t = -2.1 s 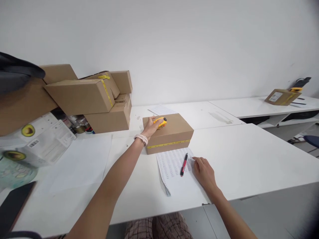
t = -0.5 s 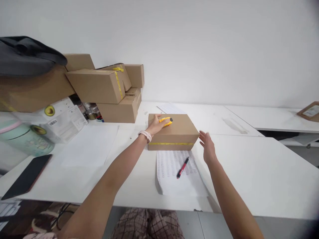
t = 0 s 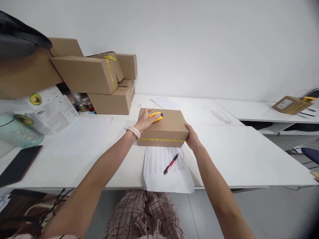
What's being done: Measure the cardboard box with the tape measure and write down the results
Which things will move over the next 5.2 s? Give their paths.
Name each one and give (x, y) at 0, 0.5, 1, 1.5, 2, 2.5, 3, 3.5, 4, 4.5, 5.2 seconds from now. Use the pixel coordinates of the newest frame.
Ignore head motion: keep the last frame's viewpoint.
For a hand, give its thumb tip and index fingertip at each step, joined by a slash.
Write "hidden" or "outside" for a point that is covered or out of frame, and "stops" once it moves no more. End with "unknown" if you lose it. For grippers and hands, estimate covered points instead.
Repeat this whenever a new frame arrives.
yellow tape measure: (157, 117) (162, 120) (125, 115) (127, 117) (125, 118) (127, 119) (162, 174) (173, 172) (166, 159) (128, 146) (159, 150)
cardboard box with yellow tape: (162, 127) (159, 131) (159, 131) (159, 131) (159, 131) (159, 131) (159, 131) (159, 131) (159, 131) (158, 129) (156, 115)
left hand: (160, 114)/(152, 111) (166, 115)/(162, 108) (130, 108)/(128, 106) (131, 111)/(129, 110) (130, 111)/(130, 113) (131, 112)/(131, 114) (162, 162)/(161, 159) (176, 162)/(173, 159) (167, 150)/(169, 151) (130, 141)/(128, 137) (166, 150)/(161, 142)
right hand: (186, 124)/(181, 122) (169, 110)/(165, 119) (186, 114)/(189, 116) (179, 117)/(181, 119) unknown

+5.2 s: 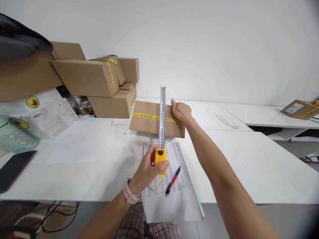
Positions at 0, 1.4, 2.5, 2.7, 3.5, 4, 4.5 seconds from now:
yellow tape measure: (160, 160) (149, 168) (149, 185) (147, 175) (142, 155) stops
cardboard box with yellow tape: (157, 119) (158, 117) (149, 126) stops
red and black pen: (173, 181) (173, 181) (173, 181) (173, 181) (210, 186) (196, 167) (200, 174)
left hand: (168, 160)/(162, 150) (155, 178)/(151, 160) (156, 198)/(148, 163) (153, 187)/(145, 158) (180, 217)/(188, 202) (179, 202)/(182, 185) (178, 196)/(183, 185)
right hand: (172, 99)/(173, 110) (169, 97)/(171, 106) (171, 145)/(174, 151) (167, 161)/(171, 167) (195, 174)/(193, 166) (179, 164)/(181, 167) (180, 169)/(186, 176)

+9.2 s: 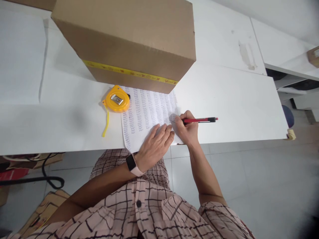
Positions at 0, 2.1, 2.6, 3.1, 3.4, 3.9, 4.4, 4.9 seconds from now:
yellow tape measure: (117, 100) (117, 100) (117, 100) (117, 100) (120, 98) (120, 98) (119, 101) outside
red and black pen: (197, 120) (170, 124) stops
right hand: (176, 117)/(182, 123) (181, 116)/(174, 105) (182, 115)/(175, 109) (186, 113)/(180, 108) (185, 112)/(180, 108) (189, 112)/(184, 107) (134, 82)/(136, 104) outside/(201, 17)

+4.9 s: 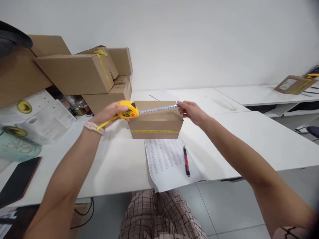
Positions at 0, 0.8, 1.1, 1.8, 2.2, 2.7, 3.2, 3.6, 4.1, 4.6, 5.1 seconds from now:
yellow tape measure: (128, 111) (121, 106) (122, 106) (148, 131) (159, 127) (159, 124) (157, 129) (157, 129) (124, 130) (122, 114) (152, 131)
cardboard box with yellow tape: (156, 121) (156, 121) (156, 121) (156, 121) (156, 121) (156, 121) (156, 121) (156, 121) (156, 121) (155, 116) (152, 108)
left hand: (131, 109)/(135, 107) (126, 109)/(124, 102) (126, 109)/(124, 102) (156, 131)/(147, 123) (166, 123)/(161, 119) (166, 119)/(163, 118) (165, 123)/(160, 122) (166, 122)/(161, 121) (132, 132)/(120, 124) (124, 111)/(118, 108) (160, 138)/(154, 125)
right hand: (175, 104)/(180, 110) (175, 108)/(175, 111) (175, 108)/(178, 111) (152, 96)/(155, 101) (154, 97)/(159, 100) (153, 97)/(159, 100) (155, 98)/(158, 101) (155, 98)/(158, 102) (183, 94)/(180, 98) (169, 99)/(171, 103) (164, 89)/(163, 95)

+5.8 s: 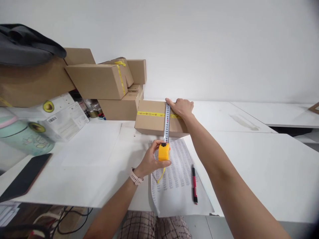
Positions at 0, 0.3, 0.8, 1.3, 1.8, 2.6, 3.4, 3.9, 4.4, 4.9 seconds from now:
yellow tape measure: (164, 152) (166, 152) (146, 190) outside (159, 213) (134, 168) stops
cardboard box with yellow tape: (162, 118) (162, 119) (162, 130) (162, 134) stops
red and black pen: (194, 184) (194, 184) (194, 184) (194, 184) (194, 184) (232, 186) (221, 180) stops
left hand: (171, 163)/(166, 145) (174, 164)/(167, 145) (157, 212)/(146, 175) outside (161, 232)/(165, 197) (176, 213)/(182, 194) (204, 206)/(206, 193) stops
right hand: (166, 99)/(175, 107) (166, 98)/(175, 106) (170, 111)/(175, 115) (206, 153)/(204, 162) (183, 183)/(180, 180) (220, 179)/(224, 175) (199, 172)/(208, 181) (199, 174)/(207, 183) stops

